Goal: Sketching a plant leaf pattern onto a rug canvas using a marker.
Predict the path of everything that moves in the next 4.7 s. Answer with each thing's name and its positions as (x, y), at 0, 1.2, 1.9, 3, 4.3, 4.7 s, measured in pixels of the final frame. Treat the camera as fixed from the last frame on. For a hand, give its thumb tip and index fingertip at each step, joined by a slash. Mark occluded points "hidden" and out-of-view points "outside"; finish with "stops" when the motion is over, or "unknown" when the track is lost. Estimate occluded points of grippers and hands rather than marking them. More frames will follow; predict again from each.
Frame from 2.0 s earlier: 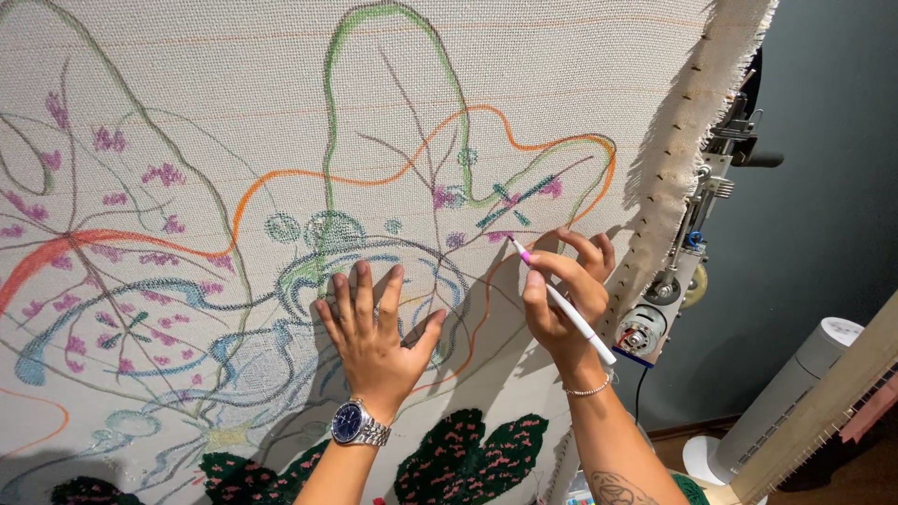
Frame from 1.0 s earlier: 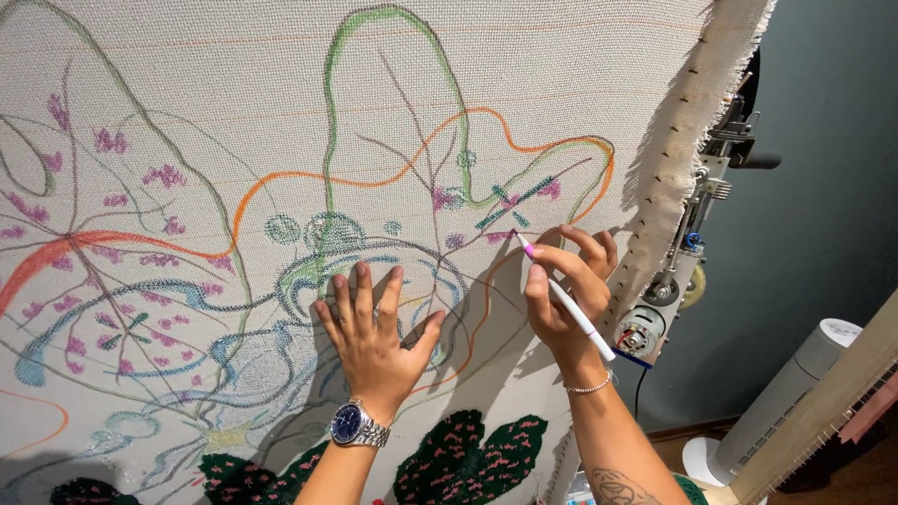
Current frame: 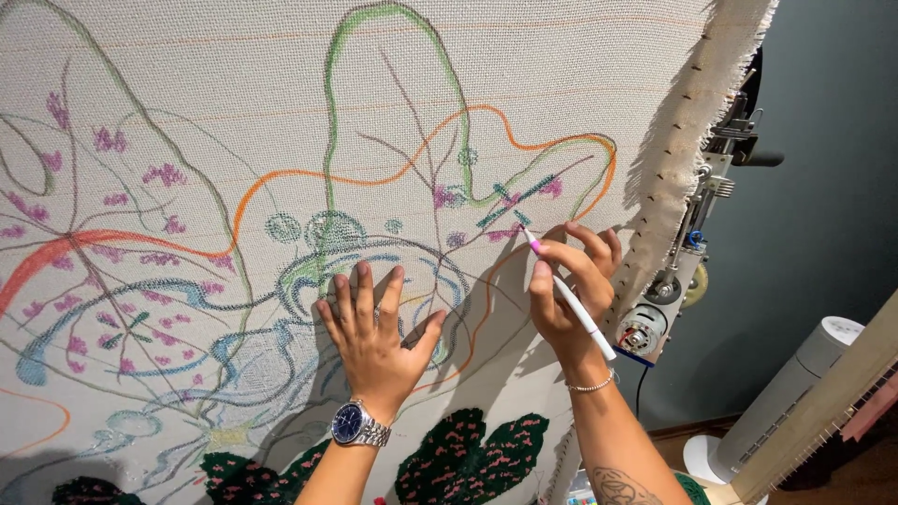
white marker with magenta collar: (568, 295) (568, 293) (570, 294) (578, 295) (507, 322) (501, 324)
left hand: (442, 318)/(398, 273) (442, 319)/(398, 273) (441, 318)/(398, 272) (438, 319)/(396, 273) (384, 335)/(311, 299) (386, 335)/(315, 299)
right hand: (540, 265)/(540, 252) (538, 264)/(536, 250) (540, 265)/(540, 254) (549, 265)/(547, 253) (471, 293)/(472, 281) (468, 293)/(468, 283)

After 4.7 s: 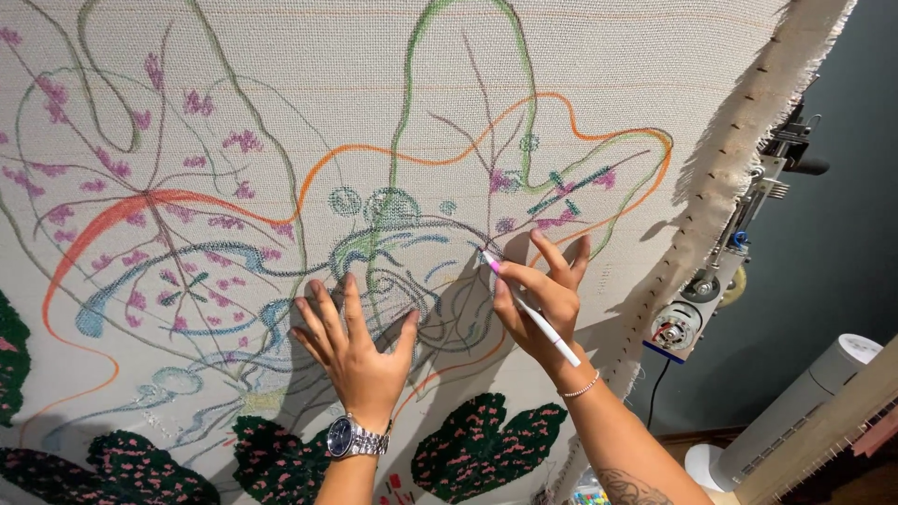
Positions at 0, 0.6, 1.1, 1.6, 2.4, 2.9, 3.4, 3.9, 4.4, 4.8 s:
white marker with magenta collar: (532, 310) (537, 309) (536, 308) (534, 307) (533, 305) (537, 308) (545, 319) (569, 340) (602, 384) (632, 406)
left hand: (415, 318)/(350, 278) (416, 318)/(352, 278) (418, 321)/(354, 279) (419, 322)/(355, 278) (423, 324)/(363, 284) (435, 341)/(385, 298) (471, 358)/(437, 311) (476, 375)/(456, 334) (533, 416)/(516, 423) (524, 441)/(522, 467)
right hand: (500, 279)/(501, 269) (509, 278)/(511, 272) (509, 278)/(510, 268) (506, 276)/(508, 266) (503, 277)/(504, 263) (506, 282)/(505, 268) (518, 294)/(513, 282) (538, 317)/(540, 306) (569, 364)/(567, 352) (600, 383)/(603, 361)

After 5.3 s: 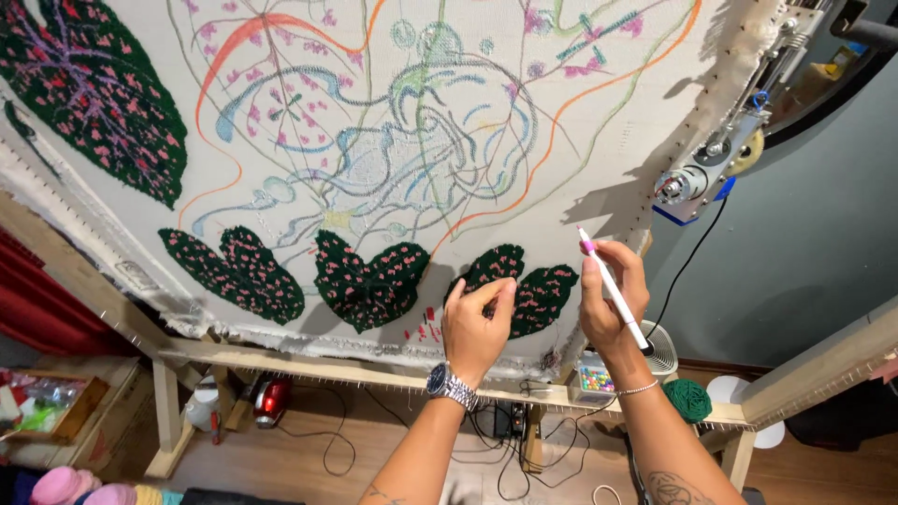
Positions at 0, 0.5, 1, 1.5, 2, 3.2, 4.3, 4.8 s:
white marker with magenta collar: (612, 288) (581, 286) (595, 258) (601, 213) (580, 201) stops
left hand: (509, 287)/(511, 282) (444, 283)/(458, 262) (444, 252)/(426, 220) (477, 238)/(414, 198) (472, 237)/(412, 198) (471, 231)/(418, 187) stops
right hand: (589, 263)/(602, 243) (560, 261)/(574, 247) (574, 232)/(580, 224) (578, 194)/(582, 179) (557, 183)/(565, 166) (549, 182)/(552, 167) (556, 183)/(556, 170) (557, 178)/(557, 165)

